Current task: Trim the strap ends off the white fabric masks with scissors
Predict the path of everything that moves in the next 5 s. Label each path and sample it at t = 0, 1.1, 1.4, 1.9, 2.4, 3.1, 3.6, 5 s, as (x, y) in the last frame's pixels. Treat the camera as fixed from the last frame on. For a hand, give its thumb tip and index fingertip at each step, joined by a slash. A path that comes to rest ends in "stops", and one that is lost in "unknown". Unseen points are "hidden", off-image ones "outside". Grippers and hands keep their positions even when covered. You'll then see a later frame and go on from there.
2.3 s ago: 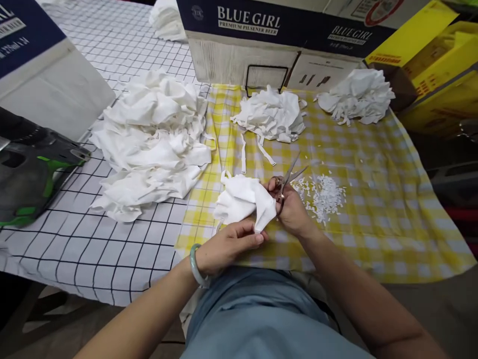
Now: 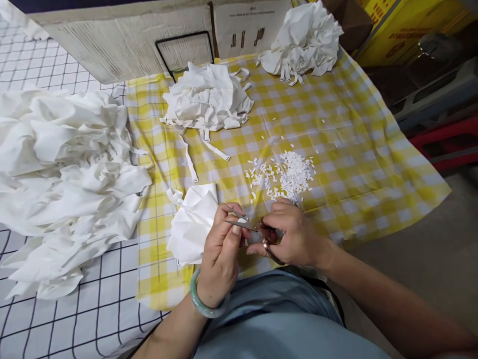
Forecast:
metal scissors: (262, 232) (248, 226) (213, 216) (156, 186) (223, 229) (240, 230) (245, 227) (224, 50)
white fabric mask: (194, 221) (209, 232) (201, 241) (176, 261) (188, 248) (171, 235) (177, 232) (184, 80)
left hand: (238, 223)/(250, 238) (190, 209)/(196, 206) (176, 210)/(180, 221) (125, 264)/(142, 268) (184, 224)/(202, 233) (211, 227)/(222, 233) (221, 221)/(233, 230) (176, 139)/(163, 117)
right hand: (248, 247)/(276, 240) (225, 241)/(234, 238) (201, 224)/(208, 206) (123, 225)/(149, 206) (209, 249)/(226, 227) (223, 251)/(253, 238) (230, 242)/(257, 237) (200, 76)/(220, 47)

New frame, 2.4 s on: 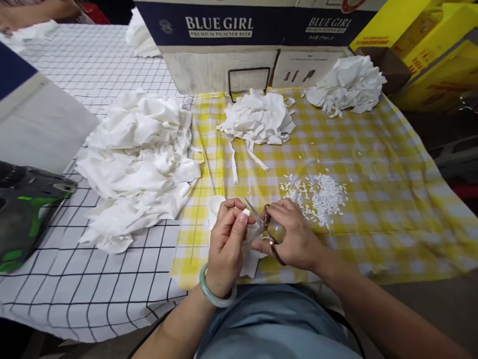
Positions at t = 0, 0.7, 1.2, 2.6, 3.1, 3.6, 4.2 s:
metal scissors: (265, 227) (278, 233) (282, 231) (296, 89) (204, 158) (234, 190) (221, 219)
white fabric mask: (240, 234) (228, 220) (233, 219) (255, 104) (251, 107) hidden hidden
white fabric mask: hidden hidden hidden hidden hidden (180, 160) (184, 196)
left hand: (243, 213)/(254, 224) (261, 221)/(269, 230) (269, 219)/(277, 229) (238, 146)/(234, 128) (195, 218)/(199, 223) (205, 192)/(211, 188) (210, 241)/(214, 236)
right hand: (251, 242)/(267, 227) (263, 248)/(288, 243) (268, 241)/(292, 243) (272, 104)/(294, 87) (202, 170)/(201, 160) (216, 205)/(228, 197) (216, 227)/(222, 218)

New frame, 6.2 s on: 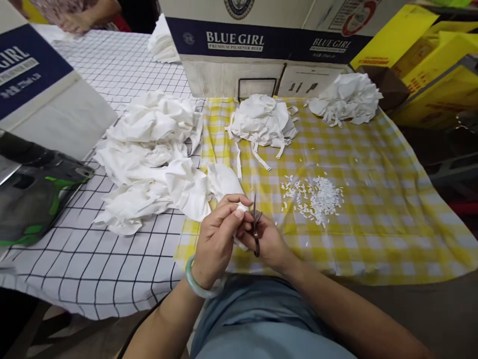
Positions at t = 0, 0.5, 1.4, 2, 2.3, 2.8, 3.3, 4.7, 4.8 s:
metal scissors: (255, 224) (281, 223) (282, 225) (298, 227) (321, 221) (255, 204) (247, 191) (262, 200) (262, 199)
white fabric mask: (226, 186) (239, 184) (242, 184) (253, 188) (254, 190) (241, 205) (240, 211) (229, 208) (229, 209)
white fabric mask: (187, 189) (187, 189) (187, 189) (187, 189) (187, 189) (180, 179) (175, 194) stops
left hand: (242, 210)/(253, 224) (266, 210)/(276, 221) (269, 214)/(280, 223) (288, 213)/(296, 225) (296, 212)/(301, 224) (206, 187)/(216, 174) (202, 194)/(209, 188) (233, 221)/(265, 248) (240, 228)/(258, 244)
right hand: (238, 232)/(248, 225) (267, 239)/(287, 233) (267, 236)/(290, 237) (286, 230)/(308, 243) (300, 228)/(307, 227) (239, 208)/(250, 200) (236, 196)/(243, 190) (235, 207)/(245, 200) (234, 208)/(245, 201)

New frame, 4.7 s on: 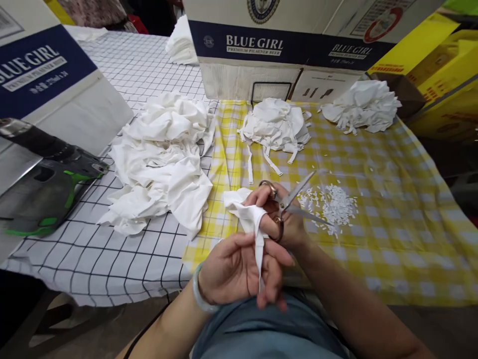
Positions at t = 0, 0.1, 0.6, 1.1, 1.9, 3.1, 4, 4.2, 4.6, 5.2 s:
metal scissors: (282, 207) (283, 207) (269, 220) (274, 237) (283, 240) (267, 236) (207, 197) (244, 214) (290, 242) (289, 202)
white fabric mask: (248, 213) (249, 215) (252, 210) (260, 210) (267, 212) (262, 218) (276, 113) hidden hidden hidden
white fabric mask: (187, 194) (187, 194) (187, 194) (187, 194) (187, 194) (187, 194) (189, 184) (212, 207) (245, 239) (253, 231)
left hand: (252, 228)/(287, 259) (260, 236)/(281, 255) (249, 227)/(264, 236) (261, 222)/(269, 242) (267, 227)/(275, 245) (258, 237)/(263, 212) (200, 199)/(199, 196) (226, 241)/(233, 239) (239, 192)/(251, 190) (254, 203)/(250, 212)
right hand: (253, 213)/(265, 206) (254, 214)/(265, 208) (244, 224)/(253, 225) (259, 255)/(282, 242) (267, 255)/(293, 253) (273, 244)/(272, 232) (215, 202)/(209, 194) (241, 222)/(236, 216) (289, 249)/(287, 240) (269, 208)/(279, 205)

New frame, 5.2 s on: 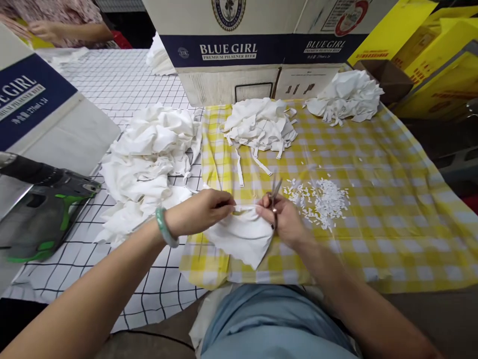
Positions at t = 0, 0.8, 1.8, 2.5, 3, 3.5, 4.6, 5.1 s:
metal scissors: (273, 202) (268, 189) (279, 230) (285, 226) (320, 219) (278, 214) hidden (262, 232)
white fabric mask: (243, 234) (247, 219) (222, 217) (225, 218) (234, 221) (247, 237) (232, 250) (207, 249)
left hand: (237, 208)/(235, 217) (243, 221)/(248, 236) (262, 215)/(268, 228) (271, 214)/(280, 227) (296, 219)/(301, 233) (220, 207)/(228, 209) (217, 224)/(230, 233) (241, 222)/(250, 233)
right hand: (252, 211)/(265, 207) (250, 202)/(259, 196) (268, 243)/(289, 241) (273, 235)/(296, 240) (297, 230)/(307, 227) (259, 219)/(269, 213) unknown

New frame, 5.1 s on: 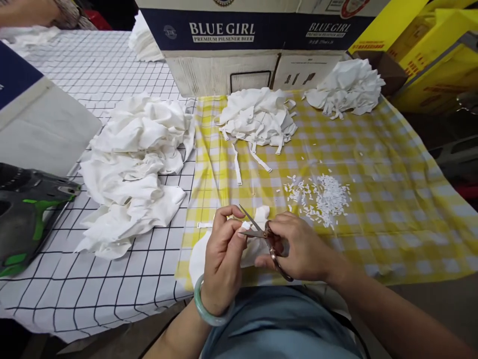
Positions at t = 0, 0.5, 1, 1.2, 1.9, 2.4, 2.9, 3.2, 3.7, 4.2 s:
metal scissors: (265, 235) (269, 237) (276, 234) (295, 231) (258, 240) (276, 141) (253, 195) (257, 200) (267, 222) (256, 227)
white fabric mask: (205, 254) (204, 253) (207, 253) (213, 251) (242, 235) (246, 110) stops
white fabric mask: hidden hidden hidden hidden hidden hidden (140, 199) (214, 206) (228, 210) (220, 217)
left hand: (243, 227)/(254, 238) (251, 231)/(262, 237) (261, 227)/(273, 240) (288, 220)/(296, 234) (240, 245)/(252, 228) (270, 153)/(265, 131) (163, 194)/(174, 187) (222, 236)/(231, 230) (202, 221)/(206, 227) (225, 250)/(243, 257)
right hand: (252, 267)/(275, 251) (257, 264)/(283, 252) (266, 255)/(292, 253) (284, 245)/(307, 252) (265, 242)/(263, 237) (272, 150)/(271, 154) (238, 216)/(251, 199) (236, 222)/(248, 209) (251, 230)/(256, 217) (237, 233)/(248, 223)

